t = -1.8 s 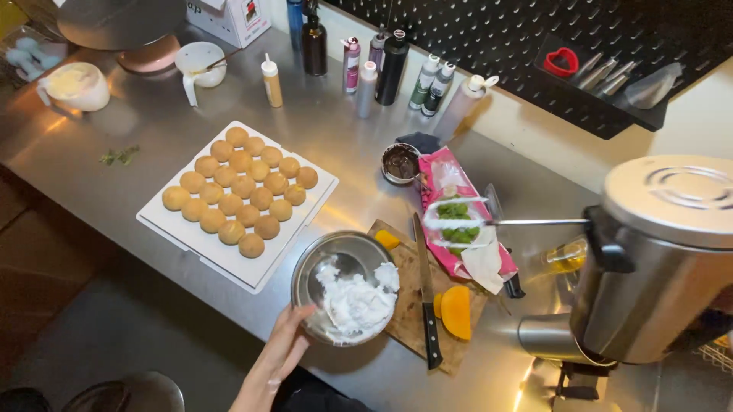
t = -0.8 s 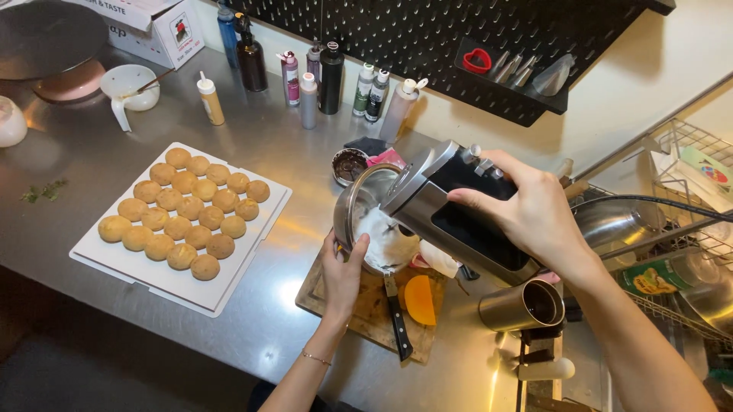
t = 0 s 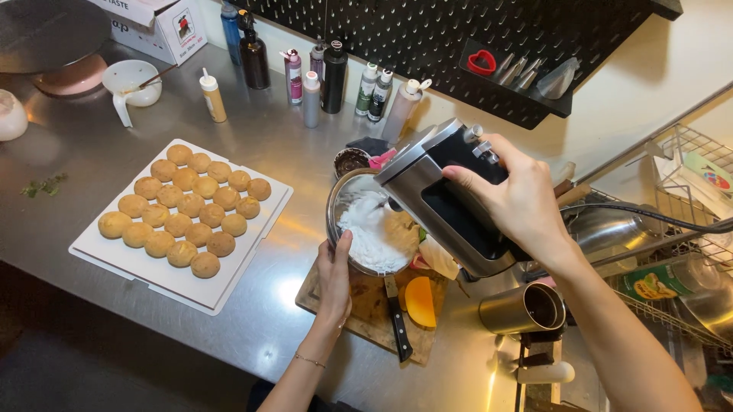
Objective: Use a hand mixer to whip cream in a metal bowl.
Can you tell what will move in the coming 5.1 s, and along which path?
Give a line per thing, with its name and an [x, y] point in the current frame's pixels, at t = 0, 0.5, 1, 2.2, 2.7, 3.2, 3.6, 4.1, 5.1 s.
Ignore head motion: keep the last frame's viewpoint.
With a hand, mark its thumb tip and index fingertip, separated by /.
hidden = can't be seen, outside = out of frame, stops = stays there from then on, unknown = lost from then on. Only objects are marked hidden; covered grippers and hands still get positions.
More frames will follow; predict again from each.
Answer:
metal bowl of whipped cream: [372, 222] [357, 216] [353, 213] [346, 222] [357, 224] [344, 218] [348, 222] [336, 218] [344, 230]
silver and black hand mixer: [451, 197] [441, 212] [431, 218] [423, 211] [437, 194] [424, 209] [426, 188] [429, 216] [415, 226]
left hand: [344, 236]/[348, 239] [336, 230]/[334, 230] [335, 229]/[332, 229] [327, 236]/[324, 239] [330, 237]/[330, 240] [317, 233]/[321, 236] [321, 232]/[319, 233] [309, 231]/[312, 234] [317, 239]/[326, 240]
right hand: [448, 171]/[466, 149] [435, 188]/[451, 160] [430, 199]/[442, 167] [422, 196]/[428, 163] [437, 184]/[454, 149] [429, 200]/[442, 162] [433, 179]/[448, 144] [433, 199]/[447, 169] [424, 220]/[433, 184]

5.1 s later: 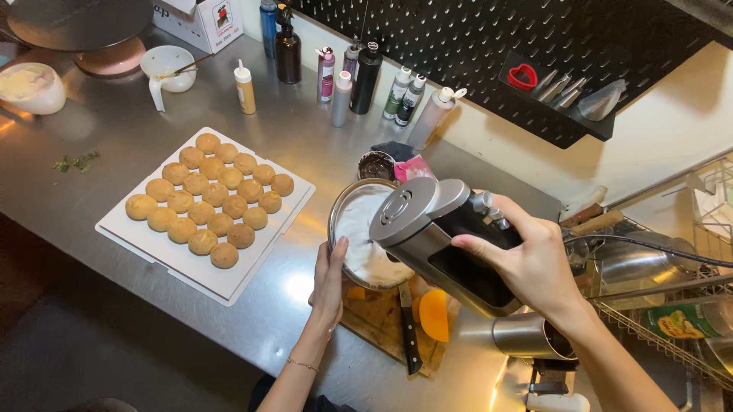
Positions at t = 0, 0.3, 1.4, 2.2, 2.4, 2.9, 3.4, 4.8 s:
metal bowl of whipped cream: [368, 235] [381, 237] [383, 228] [388, 241] [386, 240] [384, 241] [383, 238] [381, 249]
silver and black hand mixer: [449, 243] [470, 228] [471, 255] [489, 245] [470, 263] [471, 271] [480, 277] [473, 296]
left hand: [340, 242]/[348, 242] [344, 244]/[353, 246] [354, 240]/[355, 239] [355, 244]/[358, 243] [357, 242]/[363, 245] [353, 245]/[361, 242] [351, 241]/[358, 235] [347, 242]/[355, 241]
right hand: [460, 238]/[472, 201] [472, 227]/[497, 186] [492, 240]/[506, 228] [496, 246]/[523, 215] [495, 255]/[515, 221] [492, 261]/[508, 227] [492, 262]/[504, 234] [475, 295]/[501, 247]

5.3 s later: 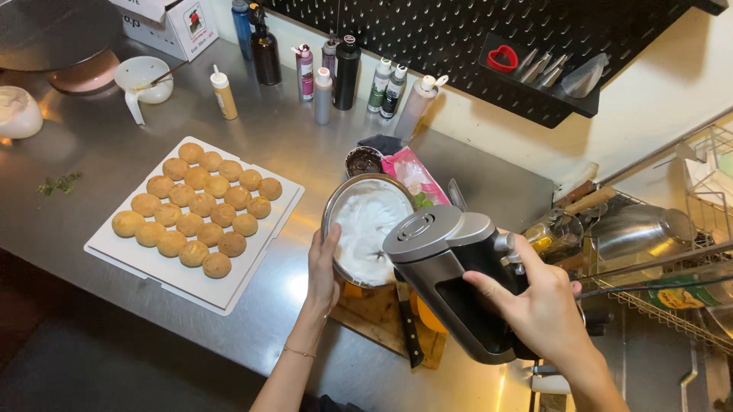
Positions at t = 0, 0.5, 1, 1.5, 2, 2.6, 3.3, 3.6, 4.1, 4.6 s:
metal bowl of whipped cream: [368, 231] [359, 227] [331, 204] [329, 222] [330, 218] [335, 226] [344, 233] [329, 230] [340, 240] [335, 227]
silver and black hand mixer: [458, 280] [450, 269] [381, 246] [405, 216] [384, 247] [401, 258] [408, 241] [399, 277] [392, 271] [409, 276]
left hand: [334, 230]/[343, 222] [336, 229]/[326, 211] [309, 207]/[302, 194] [298, 213]/[298, 206] [292, 207]/[304, 201] [298, 213]/[311, 209] [309, 223]/[315, 216] [294, 224]/[300, 216] [311, 233]/[314, 226] [296, 229]/[309, 224]
right hand: [471, 274]/[493, 239] [462, 252]/[487, 219] [396, 233]/[416, 205] [414, 206]/[442, 174] [387, 249]/[405, 203] [402, 264]/[421, 218] [420, 236]/[444, 211] [412, 264]/[428, 239] [410, 259]/[426, 235] [424, 262]/[437, 237]

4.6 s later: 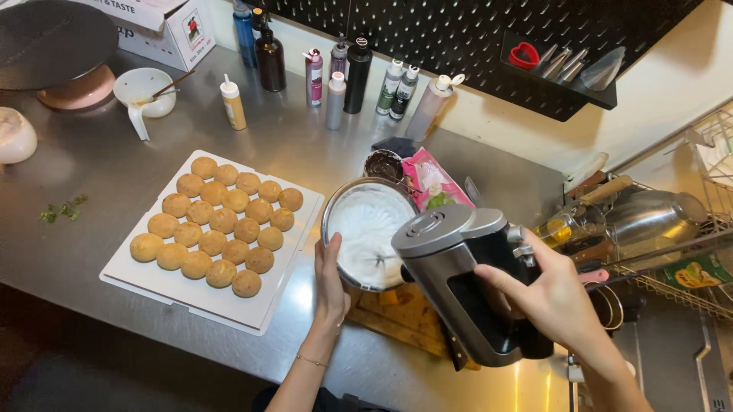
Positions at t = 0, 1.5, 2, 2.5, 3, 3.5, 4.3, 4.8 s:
metal bowl of whipped cream: [369, 235] [369, 233] [363, 227] [374, 237] [381, 243] [383, 243] [374, 239] [376, 239]
silver and black hand mixer: [467, 280] [477, 279] [435, 283] [469, 249] [465, 254] [468, 260] [465, 280] [457, 291]
left hand: [332, 240]/[340, 233] [342, 238]/[332, 222] [338, 236]/[327, 223] [340, 240]/[338, 227] [348, 242]/[352, 235] [350, 242]/[351, 233] [344, 239]/[340, 229] [345, 238]/[342, 227]
right hand: [483, 265]/[490, 239] [486, 269]/[506, 232] [449, 286]/[468, 257] [480, 245]/[504, 208] [472, 255]/[496, 212] [481, 259]/[504, 220] [522, 247]/[493, 255] [471, 286]/[476, 257]

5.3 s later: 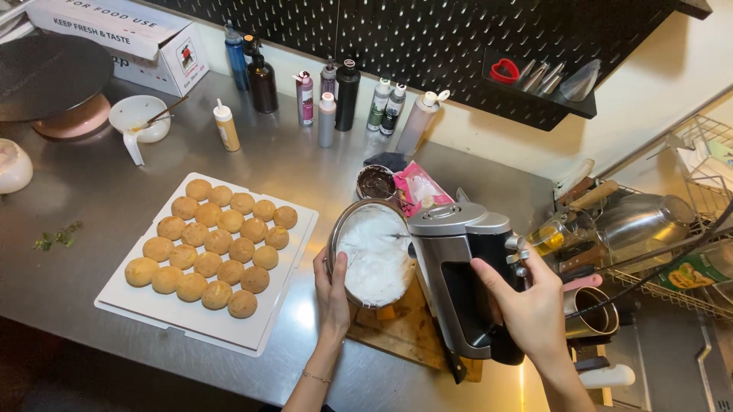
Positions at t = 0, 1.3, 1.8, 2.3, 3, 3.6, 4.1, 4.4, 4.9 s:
metal bowl of whipped cream: [371, 253] [383, 268] [385, 261] [379, 259] [380, 265] [381, 267] [372, 256] stops
silver and black hand mixer: [470, 279] [466, 297] [476, 282] [467, 283] [467, 284] [460, 295] [465, 303] [464, 285] [467, 301]
left hand: [340, 254]/[335, 244] [356, 263]/[352, 253] [351, 260]/[350, 251] [341, 260]/[348, 252] [350, 262]/[347, 252] [346, 263]/[351, 256] [336, 256]/[343, 250] stops
right hand: [479, 262]/[491, 245] [486, 290]/[496, 268] [486, 280]/[503, 256] [479, 280]/[497, 255] [478, 277]/[491, 265] [483, 286]/[496, 272] [480, 293]/[495, 258] [477, 284]/[496, 248] [482, 295]/[494, 258]

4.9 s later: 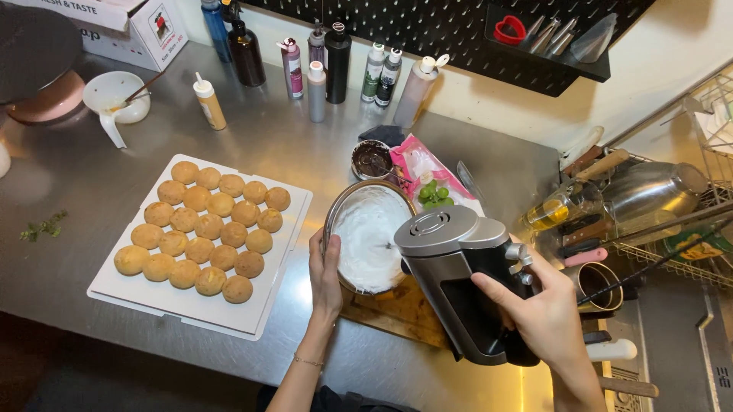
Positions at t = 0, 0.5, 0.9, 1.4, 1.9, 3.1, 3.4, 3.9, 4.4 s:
silver and black hand mixer: [464, 283] [456, 302] [474, 283] [467, 277] [464, 284] [445, 303] [472, 274] [470, 280] [472, 282]
right hand: [479, 276]/[492, 237] [473, 309]/[482, 262] [488, 278]/[504, 244] [477, 272]/[497, 234] [474, 286]/[488, 249] [463, 313]/[477, 261] [479, 282]/[504, 236] [478, 286]/[495, 244] [481, 290]/[499, 249]

